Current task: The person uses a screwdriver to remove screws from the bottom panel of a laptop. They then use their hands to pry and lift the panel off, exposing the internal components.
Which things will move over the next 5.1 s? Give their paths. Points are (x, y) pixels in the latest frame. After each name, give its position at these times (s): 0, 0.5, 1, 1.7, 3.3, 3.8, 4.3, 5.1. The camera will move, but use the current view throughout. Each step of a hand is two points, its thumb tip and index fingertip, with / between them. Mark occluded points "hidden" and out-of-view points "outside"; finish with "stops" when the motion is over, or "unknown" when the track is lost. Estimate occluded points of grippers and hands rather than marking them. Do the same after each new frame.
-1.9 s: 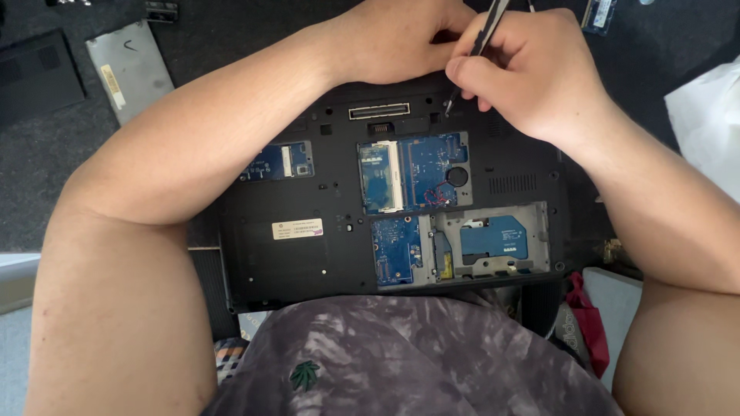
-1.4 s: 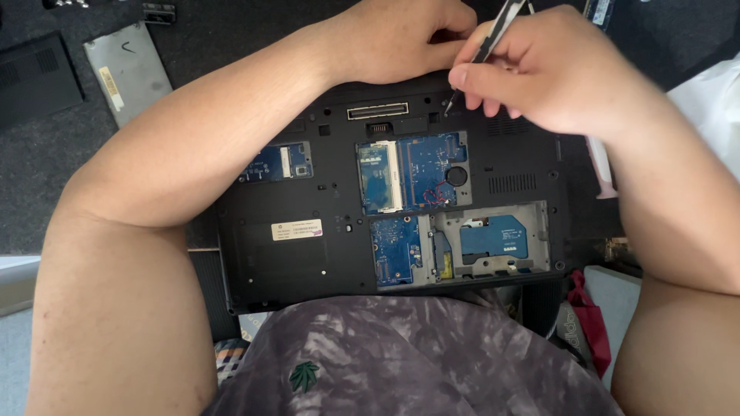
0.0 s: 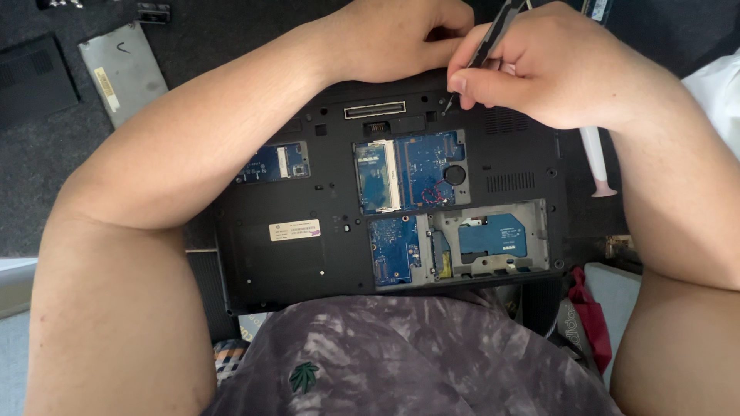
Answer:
black laptop: (388, 192) (388, 192) (388, 192) (388, 192) (355, 135) hidden hidden (374, 133)
black and silver tweezers: (484, 46) (491, 49) (493, 49) outside (532, 295) (382, 309) (421, 256) (371, 198)
left hand: (484, 54)/(442, 70) (478, 55)/(454, 69) (480, 56)/(450, 71) (401, 131)/(409, 81) (276, 94)/(262, 52) unknown
right hand: (461, 83)/(462, 105) (463, 80)/(480, 112) (464, 75)/(480, 113) (515, 13)/(506, 10) (493, 304)/(473, 253) (347, 297)/(336, 279) (355, 256)/(342, 219) (332, 208)/(337, 194)

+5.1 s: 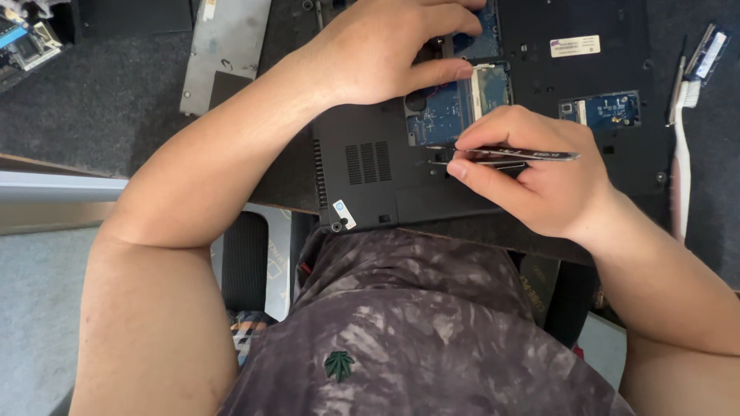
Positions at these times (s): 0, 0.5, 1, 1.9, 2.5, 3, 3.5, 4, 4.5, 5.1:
black and silver tweezers: (506, 156) (493, 157) (502, 193) (499, 195) (476, 221) (494, 194) (502, 179) (505, 149) (491, 145) (488, 117)
right hand: (460, 169)/(465, 154) (451, 173)/(456, 161) (454, 196)/(469, 183) (452, 191)/(463, 188) (446, 206)/(459, 206) (455, 195)/(459, 199) (465, 181)/(465, 200) (455, 157)/(461, 169) (449, 161)/(458, 164) (445, 143)/(457, 167)

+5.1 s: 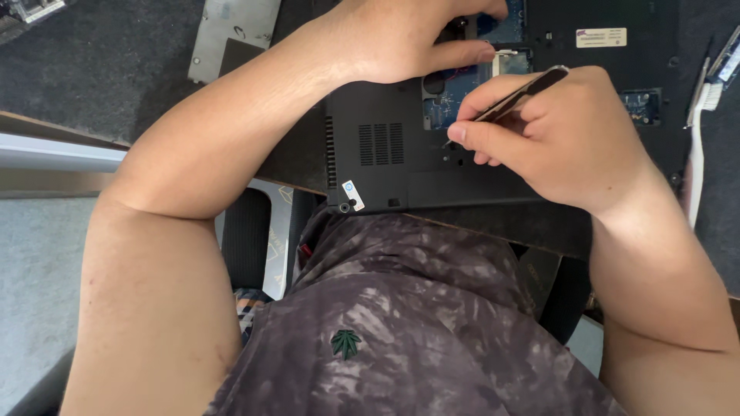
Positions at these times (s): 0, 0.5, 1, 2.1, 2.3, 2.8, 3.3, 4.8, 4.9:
black and silver tweezers: (506, 105) (505, 111) (498, 131) (506, 105) (511, 85) (513, 77) (509, 72) (513, 173) (514, 175)
left hand: (494, 59)/(499, 19) (492, 56)/(500, 20) (491, 57)/(500, 16) (490, 58)/(493, 24) (489, 55)/(485, 27) (489, 54)/(454, 42) (491, 57)/(474, 41) unknown
right hand: (461, 129)/(470, 155) (457, 131)/(477, 161) (455, 144)/(467, 152) (458, 131)/(467, 141) (459, 123)/(464, 129) (458, 122)/(467, 126) (459, 113)/(470, 112) (466, 157)/(469, 160) (465, 158)/(471, 163)

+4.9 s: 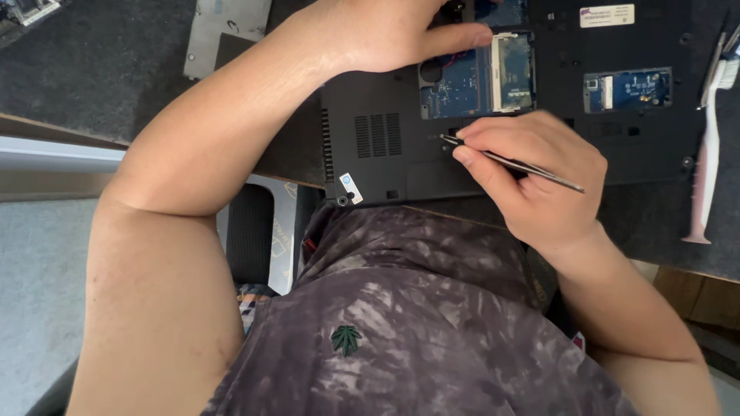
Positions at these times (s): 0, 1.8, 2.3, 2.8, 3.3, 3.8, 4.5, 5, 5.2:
black and silver tweezers: (512, 163) (520, 156) (523, 154) (532, 128) (537, 118) (531, 118) (531, 81) (526, 76) (527, 76)
right hand: (462, 148)/(468, 153) (464, 146)/(467, 147) (467, 148)/(467, 146) (484, 125)/(475, 132) (490, 115)/(477, 130) (486, 112)/(483, 151) (479, 102)/(489, 144) stops

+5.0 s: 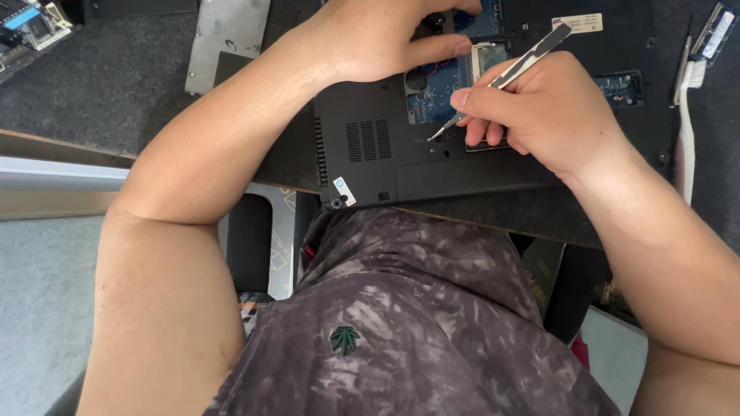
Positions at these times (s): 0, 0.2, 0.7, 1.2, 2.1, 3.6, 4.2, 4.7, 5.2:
black and silver tweezers: (502, 81) (504, 81) (727, 101) (664, 122) hidden hidden hidden hidden hidden
small metal screwdriver: (681, 70) (681, 70) (681, 70) (681, 70) (603, 18) hidden hidden hidden hidden
right hand: (457, 103)/(471, 139) (458, 103)/(470, 139) (695, 84)/(720, 51) outside (607, 30)/(584, 23) (448, 138)/(468, 149) (404, 124)/(471, 115) (436, 139)/(467, 133) (411, 126)/(499, 132)

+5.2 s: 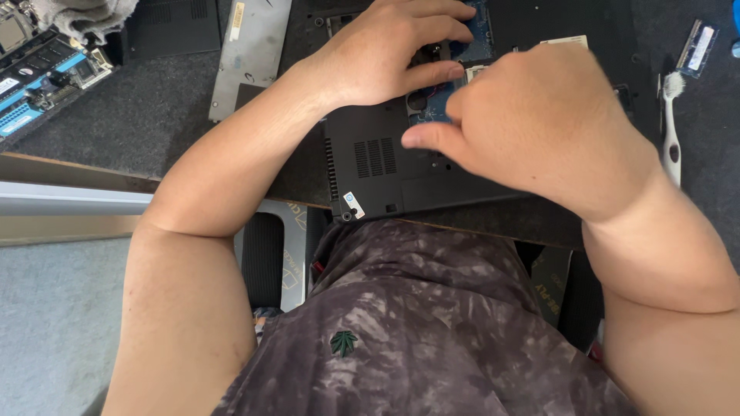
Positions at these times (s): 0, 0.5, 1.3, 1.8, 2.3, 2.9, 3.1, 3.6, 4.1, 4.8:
right hand: (413, 144)/(496, 146) (418, 156)/(440, 145) (448, 156)/(425, 141) (441, 148)/(432, 136) (440, 146)/(430, 136) (431, 145)/(436, 132) (426, 161)/(423, 135) (440, 147)/(437, 139) (431, 157)/(424, 135) (426, 153)/(440, 129)

